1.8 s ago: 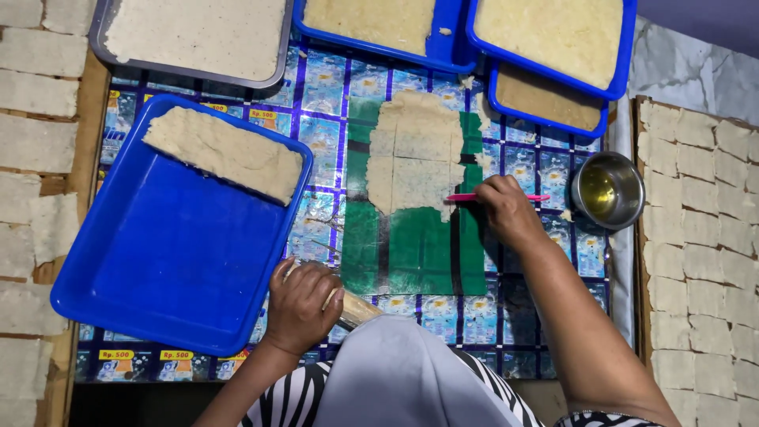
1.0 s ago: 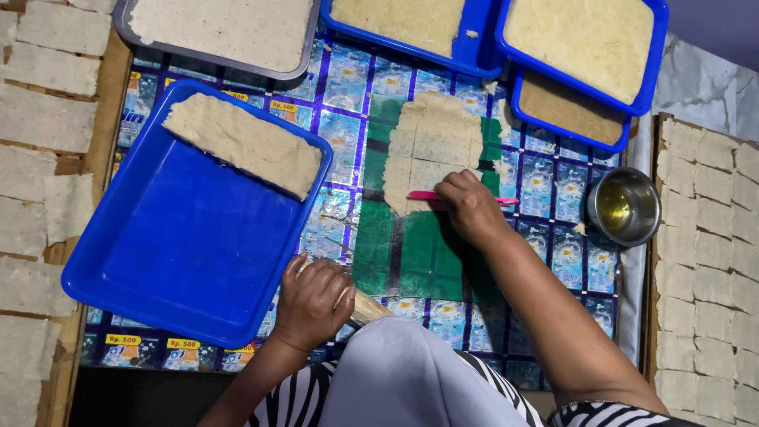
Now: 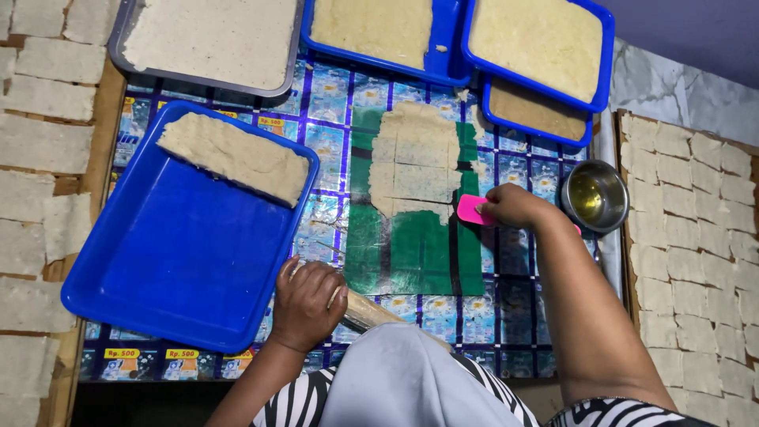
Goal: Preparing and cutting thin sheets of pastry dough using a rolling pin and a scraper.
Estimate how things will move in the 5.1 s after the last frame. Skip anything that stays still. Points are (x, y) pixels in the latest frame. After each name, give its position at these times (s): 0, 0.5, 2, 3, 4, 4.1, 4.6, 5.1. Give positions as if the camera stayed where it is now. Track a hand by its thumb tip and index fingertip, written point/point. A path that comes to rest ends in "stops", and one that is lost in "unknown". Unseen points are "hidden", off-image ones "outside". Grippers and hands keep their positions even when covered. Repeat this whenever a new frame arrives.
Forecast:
pink plastic scraper: (482, 211) (412, 224) (460, 223) (446, 207) (447, 221) (442, 216) (433, 211) (433, 222)
left hand: (346, 286)/(341, 282) (346, 286)/(340, 281) (340, 287)/(338, 286) (357, 282)/(357, 265) (393, 201)/(402, 193) (403, 191)/(412, 186) (410, 174)/(413, 177) (416, 181)/(409, 181)
right hand: (484, 209)/(489, 217) (415, 218)/(421, 221) (464, 206)/(459, 215) (456, 200)/(464, 210) (456, 210)/(463, 215) (448, 205)/(456, 211) (440, 200)/(449, 205) (446, 207)/(454, 214)

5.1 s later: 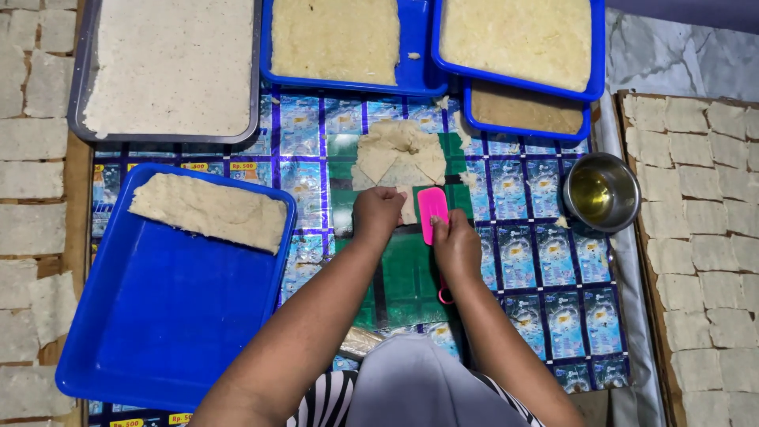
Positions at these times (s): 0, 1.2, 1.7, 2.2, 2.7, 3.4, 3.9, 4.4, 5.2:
pink plastic scraper: (434, 228) (398, 220) (400, 231) stops
cut rectangle of thin dough: (404, 205) (359, 219) (445, 284) (563, 340) outside outside outside outside hidden
left hand: (400, 197)/(395, 196) (357, 225)/(359, 216) (415, 279)/(413, 263) (522, 317)/(515, 305) (671, 417)/(663, 407) outside outside outside outside
right hand: (435, 221)/(445, 226) (402, 231)/(407, 222) (487, 260)/(464, 261) (610, 336)/(587, 323) outside/(712, 424) outside outside outside outside

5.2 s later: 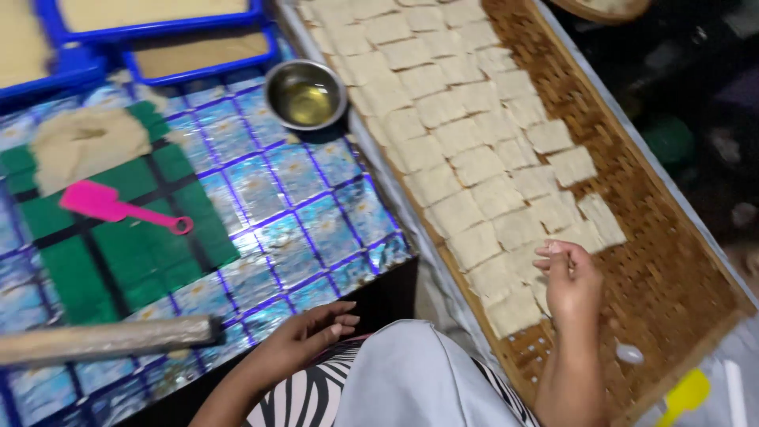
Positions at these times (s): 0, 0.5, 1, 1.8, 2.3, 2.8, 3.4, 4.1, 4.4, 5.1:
pink plastic scraper: (119, 209) (119, 209) (159, 189) (107, 138) (190, 182) (120, 130) (199, 131) stops
plastic-wrapped wooden rolling pin: (104, 339) (162, 311) (161, 318) (152, 327) (156, 330) (149, 330) (128, 179) (137, 143) (120, 145) (128, 152)
large thin dough sheet: (89, 144) (89, 144) (89, 144) (102, 121) (82, 117) (63, 121) outside (55, 117) (21, 108) (37, 115)
left hand: (338, 330)/(351, 309) (62, 361)/(67, 318) (65, 355)/(43, 312) (84, 358)/(62, 313) (83, 358)/(65, 315) (72, 360)/(55, 314) (6, 192)/outside (16, 119)/(2, 120) outside outside
right hand: (558, 253)/(549, 248) (185, 313)/(174, 292) (157, 218)/(136, 188) (105, 168)/(99, 151) (189, 210)/(190, 195) (139, 182)/(129, 143) (80, 137)/(130, 147) (121, 102)/(129, 86) (87, 95)/(84, 54) (92, 80)/(91, 45)

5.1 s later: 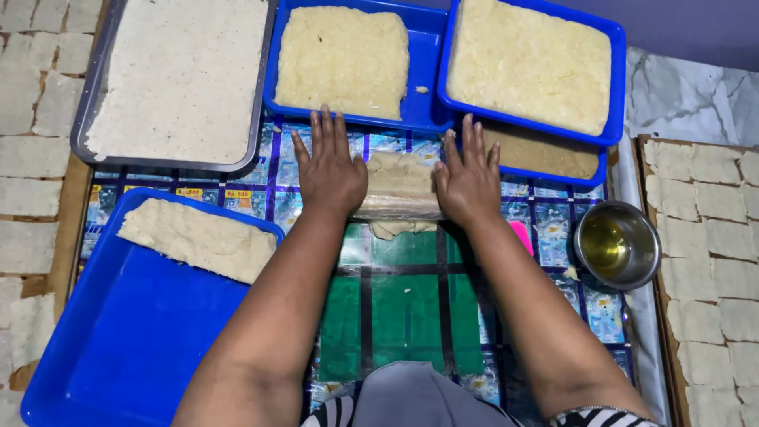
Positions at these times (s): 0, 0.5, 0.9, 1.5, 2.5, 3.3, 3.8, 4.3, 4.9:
pink plastic scraper: (521, 240) (521, 240) (521, 240) (521, 240) (510, 256) (496, 279) (449, 285) (449, 231) (519, 247)
plastic-wrapped wooden rolling pin: (400, 206) (400, 217) (399, 224) (399, 249) (407, 284) (392, 348) (395, 348) (393, 348) (387, 244)
large thin dough sheet: (401, 190) (401, 196) (402, 197) (401, 202) (400, 218) (400, 218) (400, 218) (401, 212) (396, 199)
left hand: (358, 158)/(338, 116) (358, 178)/(348, 140) (348, 192)/(337, 148) (358, 250)/(348, 213) (349, 283)/(360, 261) (332, 347)/(344, 323) (334, 347)/(347, 322) (333, 346)/(346, 322) (364, 247)/(359, 214)
right hand: (439, 163)/(448, 132) (439, 191)/(451, 160) (438, 208)/(449, 185) (435, 262)/(451, 225) (511, 290)/(511, 262) (513, 301)/(501, 273) (488, 303)/(454, 280) (465, 247)/(454, 232) (420, 236)/(430, 210)

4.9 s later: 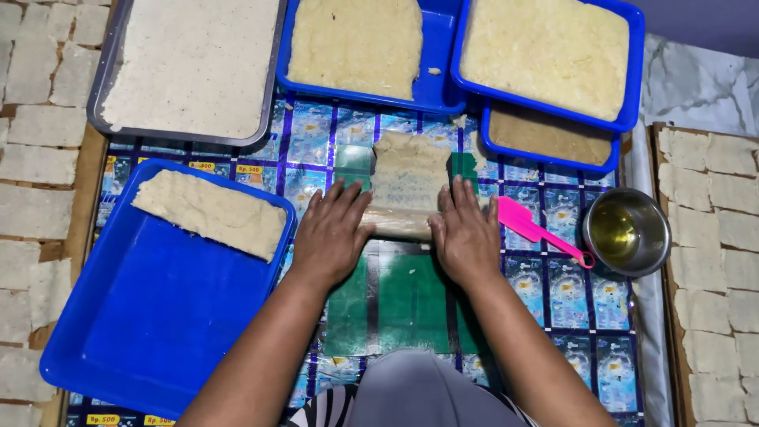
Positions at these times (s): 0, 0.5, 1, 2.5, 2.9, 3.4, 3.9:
pink plastic scraper: (536, 229) (536, 229) (536, 229) (517, 229) (474, 177) (453, 216) (528, 235)
plastic-wrapped wooden rolling pin: (398, 224) (400, 230) (401, 236) (406, 293) (405, 295) (403, 293) (415, 214)
large thin dough sheet: (410, 178) (412, 181) (410, 186) (404, 194) stops
small dough scrap: (477, 149) (477, 149) (477, 149) (477, 149) (468, 149) (430, 224) hidden
left hand: (375, 227)/(371, 193) (364, 229)/(355, 194) (367, 247)/(355, 210) (351, 300)/(361, 270) (353, 302)/(361, 274) (355, 299)/(364, 271) (377, 225)/(381, 196)
right hand: (432, 217)/(443, 190) (434, 233)/(449, 195) (431, 248)/(454, 208) (519, 234)/(517, 237) (478, 174)/(476, 184) (468, 237)/(463, 219) (461, 199)/(465, 181)

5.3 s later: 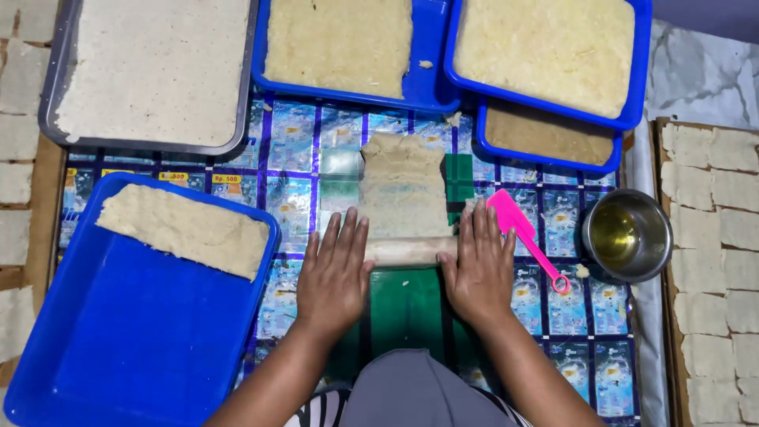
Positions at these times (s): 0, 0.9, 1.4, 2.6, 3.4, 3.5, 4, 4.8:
pink plastic scraper: (523, 234) (523, 234) (523, 234) (483, 270) (450, 272) (449, 266) (448, 225) (462, 268)
plastic-wrapped wooden rolling pin: (407, 251) (404, 236) (401, 232) (372, 380) (360, 401) (360, 399) (350, 387) (352, 388)
left hand: (373, 262)/(367, 220) (367, 238)/(358, 197) (369, 215)/(355, 181) (351, 390)/(328, 348) (328, 371)/(322, 367) (326, 370)/(321, 366) (326, 363)/(322, 364) (324, 362)/(322, 361)
right hand: (440, 253)/(464, 212) (441, 235)/(455, 198) (433, 214)/(453, 180) (476, 295)/(485, 294) (447, 298)/(459, 297) (448, 289)/(459, 290) (447, 249)/(460, 250) (462, 293)/(471, 296)

